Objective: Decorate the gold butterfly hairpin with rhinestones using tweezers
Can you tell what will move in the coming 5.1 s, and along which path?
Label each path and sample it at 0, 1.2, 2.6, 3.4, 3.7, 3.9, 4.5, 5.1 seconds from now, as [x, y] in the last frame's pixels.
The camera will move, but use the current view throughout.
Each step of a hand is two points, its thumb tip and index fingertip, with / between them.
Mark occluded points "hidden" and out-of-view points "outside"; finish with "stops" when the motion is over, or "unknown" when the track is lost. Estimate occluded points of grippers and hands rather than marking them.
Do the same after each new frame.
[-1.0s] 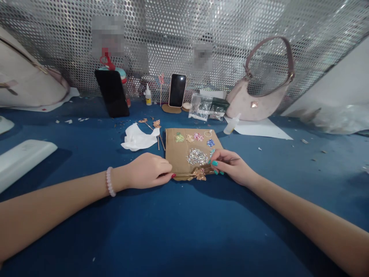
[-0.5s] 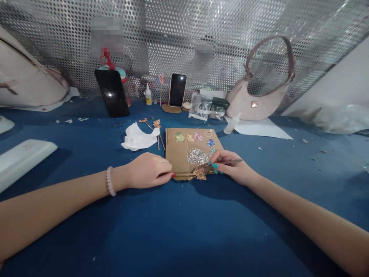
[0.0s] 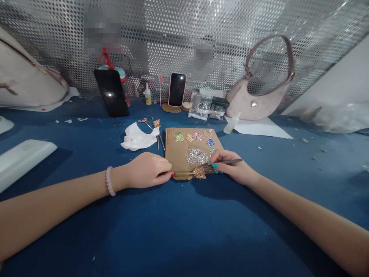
metal tweezers: [223, 163] [224, 161] [223, 159] [223, 158] [224, 158] [224, 158] [224, 159] [231, 195]
left hand: [171, 172]/[160, 176] [171, 170]/[159, 175] [171, 170]/[159, 175] [171, 171]/[159, 175] [170, 171]/[158, 175] [171, 171]/[159, 176] [169, 171]/[161, 173] [200, 215]/[205, 209]
right hand: [211, 166]/[211, 165] [215, 162]/[215, 162] [214, 160]/[216, 162] [214, 156]/[215, 160] [214, 158]/[215, 159] [214, 160]/[214, 158] [215, 161]/[215, 158] [231, 198]/[221, 195]

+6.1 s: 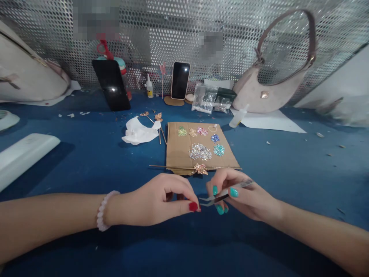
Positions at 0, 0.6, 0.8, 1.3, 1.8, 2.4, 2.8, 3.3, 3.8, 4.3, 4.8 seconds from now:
metal tweezers: [227, 194] [227, 194] [227, 195] [228, 196] [228, 197] [225, 196] [224, 193] [224, 192] [226, 192] [225, 201] [226, 203]
left hand: [197, 208]/[198, 215] [194, 206]/[195, 206] [193, 205]/[196, 206] [195, 205]/[194, 205] [195, 208]/[190, 207] [195, 207]/[191, 207] [195, 206]/[194, 206] [195, 206]/[192, 203] [184, 193]/[185, 196] [185, 191]/[190, 193] [184, 190]/[189, 193]
right hand: [230, 190]/[218, 193] [227, 198]/[218, 196] [226, 200]/[217, 197] [225, 202]/[215, 200] [224, 203]/[215, 201] [225, 198]/[214, 198] [227, 192]/[214, 193] [226, 194]/[214, 193] [224, 195]/[213, 194] [217, 200]/[208, 199] [215, 200]/[206, 203]

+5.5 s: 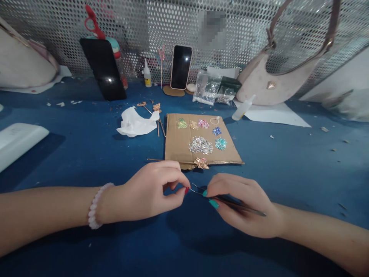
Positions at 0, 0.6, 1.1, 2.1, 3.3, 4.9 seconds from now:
metal tweezers: [228, 202] [227, 204] [224, 204] [229, 181] [227, 187] [235, 146]
left hand: [181, 188]/[187, 191] [183, 193]/[185, 194] [183, 193]/[183, 195] [176, 187]/[183, 190] [186, 190]/[189, 194] [175, 164]/[177, 169]
right hand: [216, 198]/[207, 202] [216, 200]/[205, 206] [215, 202]/[205, 209] [217, 182]/[216, 179] [215, 188]/[212, 188] [227, 149]/[227, 143]

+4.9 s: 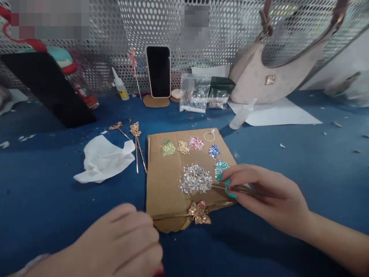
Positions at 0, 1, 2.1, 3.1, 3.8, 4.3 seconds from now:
metal tweezers: [244, 191] [210, 140] [214, 140] [212, 142] stops
left hand: [154, 243]/[161, 243] [144, 223]/[136, 235] [147, 223]/[138, 235] [146, 224]/[135, 236] stops
right hand: [232, 190]/[231, 188] [203, 144]/[210, 131] [205, 144]/[213, 131] [204, 148]/[211, 135] stops

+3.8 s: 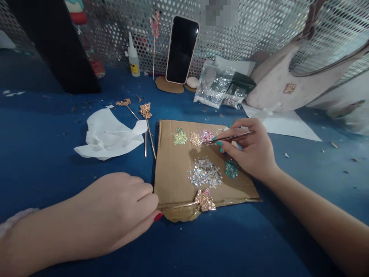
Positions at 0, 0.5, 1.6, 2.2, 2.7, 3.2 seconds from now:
metal tweezers: [229, 138] [229, 138] [230, 138] [208, 132] [232, 133] [230, 136]
right hand: [220, 142]/[231, 131] [220, 142]/[231, 131] [220, 142]/[232, 132] [201, 138]/[209, 127] [221, 137]/[232, 127] [220, 140]/[230, 131]

